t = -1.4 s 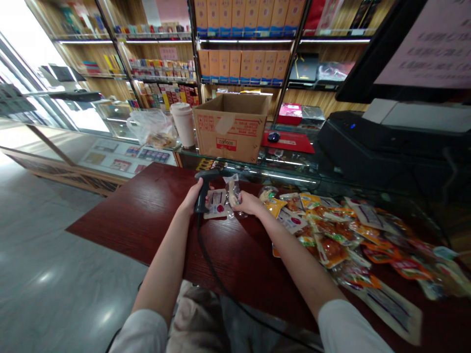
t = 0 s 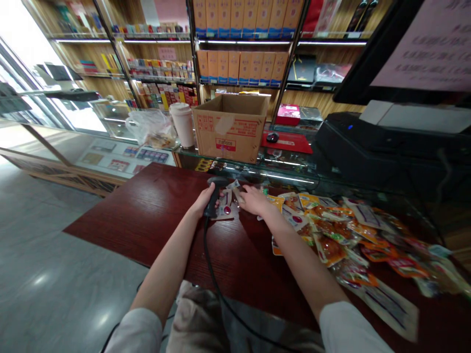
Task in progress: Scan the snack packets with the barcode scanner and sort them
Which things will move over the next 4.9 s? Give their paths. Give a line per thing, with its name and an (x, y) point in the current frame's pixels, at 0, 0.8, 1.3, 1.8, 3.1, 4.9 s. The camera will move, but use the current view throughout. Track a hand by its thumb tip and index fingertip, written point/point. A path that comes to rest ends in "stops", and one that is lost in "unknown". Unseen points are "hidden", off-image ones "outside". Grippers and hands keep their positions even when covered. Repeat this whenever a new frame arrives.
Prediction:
black barcode scanner: (215, 192) (202, 188) (216, 196) (219, 195) (289, 209) (425, 238)
white and maroon snack packet: (225, 206) (234, 198) (246, 190) hidden (260, 197) hidden
left hand: (214, 180)/(221, 193) (202, 179)/(211, 191) (218, 190)/(222, 200) (222, 190)/(224, 197) (283, 202)/(279, 199) (284, 194)/(273, 182)
right hand: (242, 203)/(240, 193) (234, 203)/(237, 188) (247, 189)/(247, 182) unknown

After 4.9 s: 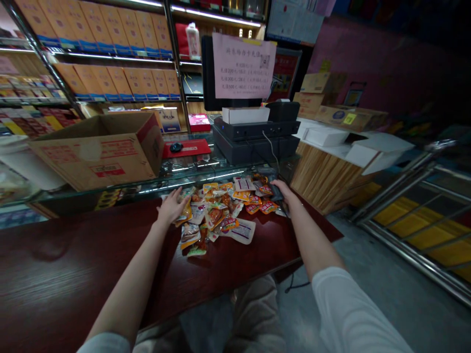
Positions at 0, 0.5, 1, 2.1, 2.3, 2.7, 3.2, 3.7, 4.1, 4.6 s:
black barcode scanner: (274, 186) (257, 188) (233, 190) (181, 204) (177, 208) (172, 215) (180, 209) stops
small clear packet of pale snack: hidden hidden hidden hidden hidden hidden hidden hidden (150, 226) (130, 209)
white and maroon snack packet: hidden hidden hidden (114, 222) (121, 221) (118, 221) (96, 225) (21, 269) (32, 264) (32, 264)
left hand: (188, 196)/(181, 189) (189, 210)/(184, 203) unknown

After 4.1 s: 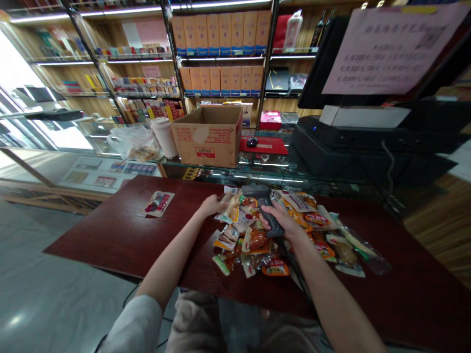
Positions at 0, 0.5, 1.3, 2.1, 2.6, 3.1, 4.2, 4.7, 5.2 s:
black barcode scanner: (265, 205) (265, 204) (264, 202) (264, 202) (264, 202) (264, 203) (261, 207) (257, 206) (258, 212)
clear chicken-foot packet with white end: (230, 205) (230, 205) (230, 205) (217, 209) (212, 205) (206, 185) (200, 197) (182, 226) (170, 265)
small clear packet of pale snack: (219, 206) (212, 187) (218, 192) (171, 202) stops
yellow snack packet: (234, 213) (234, 213) (234, 213) (234, 213) (234, 213) (234, 213) (234, 213) (234, 213) (224, 209)
left hand: (228, 205)/(221, 204) (212, 188)/(206, 183) (214, 195)/(217, 193) (217, 202)/(211, 201) (215, 203)/(215, 199) (209, 188)/(205, 185) (208, 191)/(209, 186) (193, 197)/(189, 191) (225, 210)/(219, 203)
right hand: (261, 207)/(259, 206) (259, 207)/(258, 207) (258, 207)/(260, 206) (259, 206)/(261, 206) (259, 206)/(263, 207) (258, 208)/(260, 208) (256, 211)/(257, 211) (251, 195)/(249, 196) (251, 201)/(250, 204)

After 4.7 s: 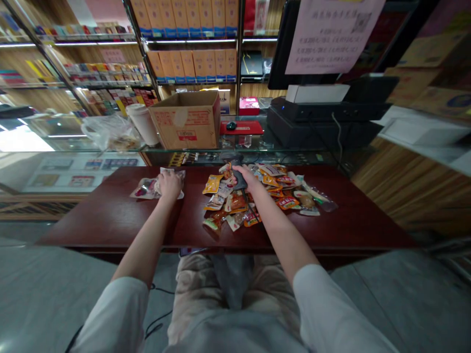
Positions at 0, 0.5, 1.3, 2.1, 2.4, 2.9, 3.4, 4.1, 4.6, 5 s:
black barcode scanner: (238, 175) (239, 180) (238, 182) (243, 184) (243, 185) (243, 185) (242, 183) (240, 181) (242, 184) (242, 184)
clear chicken-foot packet with white end: (174, 181) (164, 190) stops
yellow snack packet: (213, 183) (209, 181) (201, 177) (176, 186) stops
long white packet with red dot: (224, 189) (224, 189) (224, 189) (224, 189) (221, 188) (218, 190) (218, 187) (198, 171) (184, 178) (182, 181)
left hand: (181, 178)/(176, 174) (212, 187)/(206, 182) (205, 181)/(203, 177) (191, 184)/(192, 179) (219, 188)/(209, 183) (215, 192)/(208, 180) (215, 191)/(204, 183) (200, 177)/(195, 170) (188, 181)/(171, 170) (197, 183)/(196, 183)
right hand: (231, 166)/(230, 168) (232, 171)/(232, 174) (233, 178)/(233, 179) (239, 174)/(237, 178) stops

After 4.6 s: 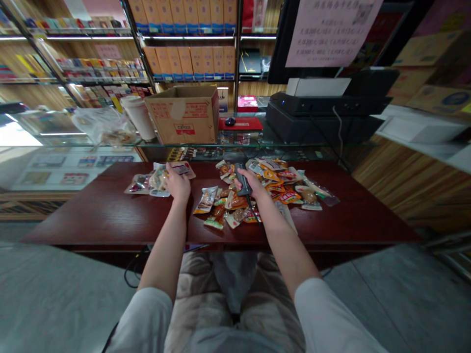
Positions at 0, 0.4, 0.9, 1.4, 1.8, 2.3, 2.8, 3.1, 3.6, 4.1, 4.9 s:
black barcode scanner: (242, 177) (242, 178) (251, 172) (250, 173) (247, 173) (242, 175) (241, 176) (240, 177) (241, 177) (244, 176) (248, 174)
small clear packet of brown snack: (225, 170) (225, 170) (222, 165) (224, 164) (204, 163) (198, 166) (202, 165) (204, 166) (174, 169) (173, 171) (175, 173)
silver and orange snack packet: (205, 200) (205, 200) (205, 200) (205, 200) (205, 200) (205, 200) (205, 200) (205, 200) (205, 200) (205, 200) (202, 187)
left hand: (185, 176)/(168, 164) (195, 178)/(194, 178) (228, 171)/(220, 171) (229, 174)/(224, 166) (205, 164)/(208, 167) (200, 169)/(205, 168) (208, 174)/(199, 161) (208, 176)/(200, 161) (185, 173)/(178, 161) (186, 176)/(190, 173) (204, 176)/(202, 176)
right hand: (236, 168)/(235, 172) (237, 168)/(234, 171) (246, 162)/(242, 166) (244, 164)/(242, 168) (241, 166)/(240, 168) (237, 169)/(234, 172) (235, 171)/(233, 173) (234, 172)/(234, 172) (234, 171)/(236, 173) (237, 169)/(236, 172) (242, 167)/(241, 169)

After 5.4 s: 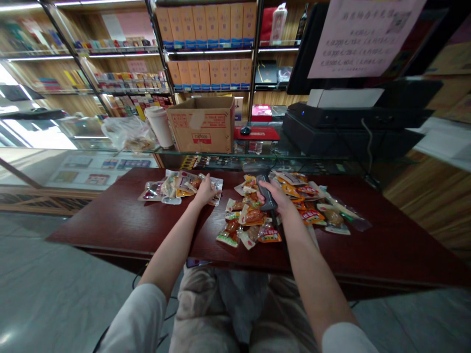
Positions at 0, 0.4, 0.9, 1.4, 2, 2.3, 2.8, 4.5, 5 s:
black barcode scanner: (265, 191) (228, 197) (235, 184) (247, 185) (239, 186) (239, 186) (261, 181) stops
silver and orange snack packet: (214, 191) (200, 177) (203, 178) (201, 186) (197, 184) (198, 181) (191, 183) (186, 183) (186, 183)
small yellow-orange snack packet: (250, 183) (250, 183) (250, 183) (250, 183) (250, 183) (250, 183) (250, 183) (246, 165) (250, 157)
left hand: (223, 192)/(211, 173) (201, 173)/(192, 166) (197, 169)/(196, 170) (198, 171)/(202, 174) (185, 170)/(197, 170) (186, 168)/(195, 167) (178, 173)/(165, 166) (239, 173)/(231, 167) (224, 162)/(222, 162)
right hand: (258, 183)/(258, 183) (226, 194)/(225, 200) (232, 183)/(228, 185) (243, 181)/(238, 181) (236, 190)/(235, 191) (235, 191)/(233, 190) (254, 173)/(254, 173) stops

